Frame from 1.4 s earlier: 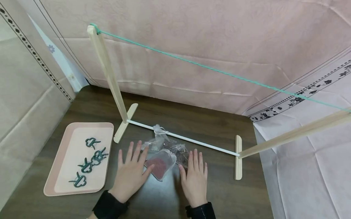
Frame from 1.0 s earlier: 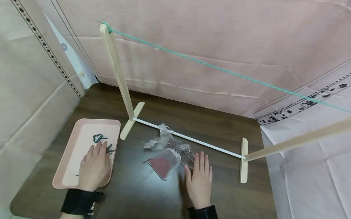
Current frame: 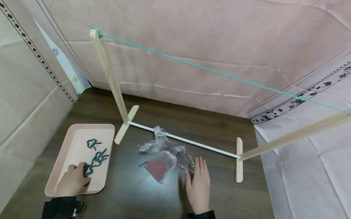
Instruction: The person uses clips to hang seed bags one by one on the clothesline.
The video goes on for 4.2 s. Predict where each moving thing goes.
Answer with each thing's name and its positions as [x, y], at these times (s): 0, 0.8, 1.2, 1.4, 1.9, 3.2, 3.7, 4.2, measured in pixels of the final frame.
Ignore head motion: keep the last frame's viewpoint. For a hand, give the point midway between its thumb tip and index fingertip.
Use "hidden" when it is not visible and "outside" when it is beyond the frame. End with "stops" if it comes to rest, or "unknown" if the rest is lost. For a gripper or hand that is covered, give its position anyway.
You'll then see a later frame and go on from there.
dark green plastic clip: [88, 170] [81, 169] [90, 158] [106, 157] [132, 164] [156, 176] [157, 181] [159, 183]
left hand: [85, 171] [81, 170] [93, 158] [109, 155] [136, 162] [156, 167] [158, 169] [157, 171]
right hand: [190, 165] [193, 167] [197, 166] [192, 164] [183, 165] [164, 168] [159, 173] [161, 176]

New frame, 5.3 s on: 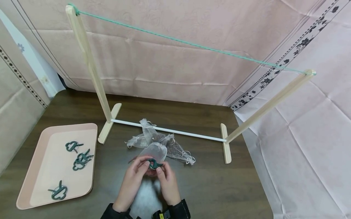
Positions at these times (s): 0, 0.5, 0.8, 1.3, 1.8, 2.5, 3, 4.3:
dark green plastic clip: [154, 164] [158, 166] [158, 167] [158, 166] [159, 167] [158, 172] [160, 175] [153, 170]
left hand: [149, 159] [157, 167] [155, 168] [155, 168] [154, 168] [154, 174] [155, 177] [148, 172]
right hand: [156, 166] [162, 165] [163, 166] [164, 167] [164, 168] [163, 169] [165, 173] [157, 171]

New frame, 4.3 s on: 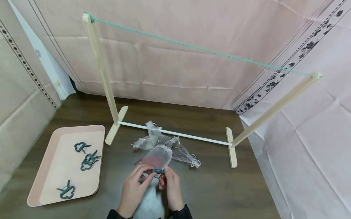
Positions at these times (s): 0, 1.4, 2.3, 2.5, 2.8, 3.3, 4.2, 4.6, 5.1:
dark green plastic clip: [158, 171] [155, 173] [153, 171] [152, 171] [151, 171] [149, 172] [149, 172] [158, 168] [169, 164]
left hand: [153, 172] [150, 174] [148, 171] [147, 171] [146, 170] [143, 170] [145, 169] [147, 162] [152, 150]
right hand: [162, 172] [161, 174] [158, 171] [156, 172] [156, 173] [153, 175] [153, 177] [161, 174] [171, 171]

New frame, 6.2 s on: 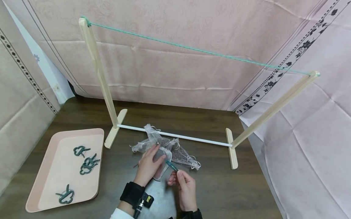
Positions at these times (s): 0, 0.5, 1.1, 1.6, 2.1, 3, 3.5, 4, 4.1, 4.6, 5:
dark green plastic clip: [172, 166] [171, 167] [172, 166] [171, 166] [167, 167] [161, 149] [161, 129] [153, 97] [150, 90] [130, 61] [125, 45]
mesh bag of red seeds: [163, 163] [163, 163] [164, 164] [162, 167] [158, 170] [153, 171] [155, 170] [139, 160] [133, 155] [103, 112] [94, 82]
left hand: [161, 150] [160, 151] [162, 153] [159, 156] [158, 157] [157, 151] [155, 154] [143, 141] [140, 136] [116, 97] [106, 65]
right hand: [174, 173] [173, 172] [174, 173] [173, 173] [170, 174] [164, 155] [165, 134] [160, 102] [157, 97] [141, 68] [137, 51]

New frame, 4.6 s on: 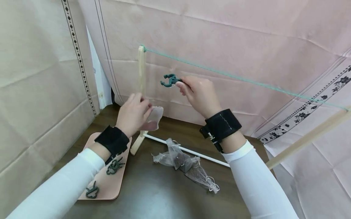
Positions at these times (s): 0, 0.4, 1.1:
dark green plastic clip: [170, 80] [168, 68] [172, 53]
mesh bag of red seeds: [152, 119] [152, 96] [153, 79]
left hand: [151, 108] [149, 82] [151, 61]
right hand: [177, 87] [176, 73] [180, 57]

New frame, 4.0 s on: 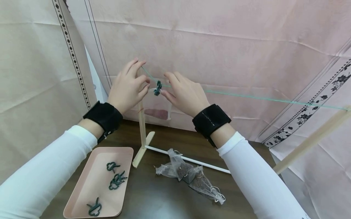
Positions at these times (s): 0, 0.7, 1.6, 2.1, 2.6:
dark green plastic clip: [158, 88] [165, 92] stops
mesh bag of red seeds: [157, 107] [165, 108] stops
left hand: [146, 82] [147, 90] [151, 118] [142, 137] [136, 157]
right hand: [161, 83] [164, 112] [178, 140] [184, 156] [199, 168]

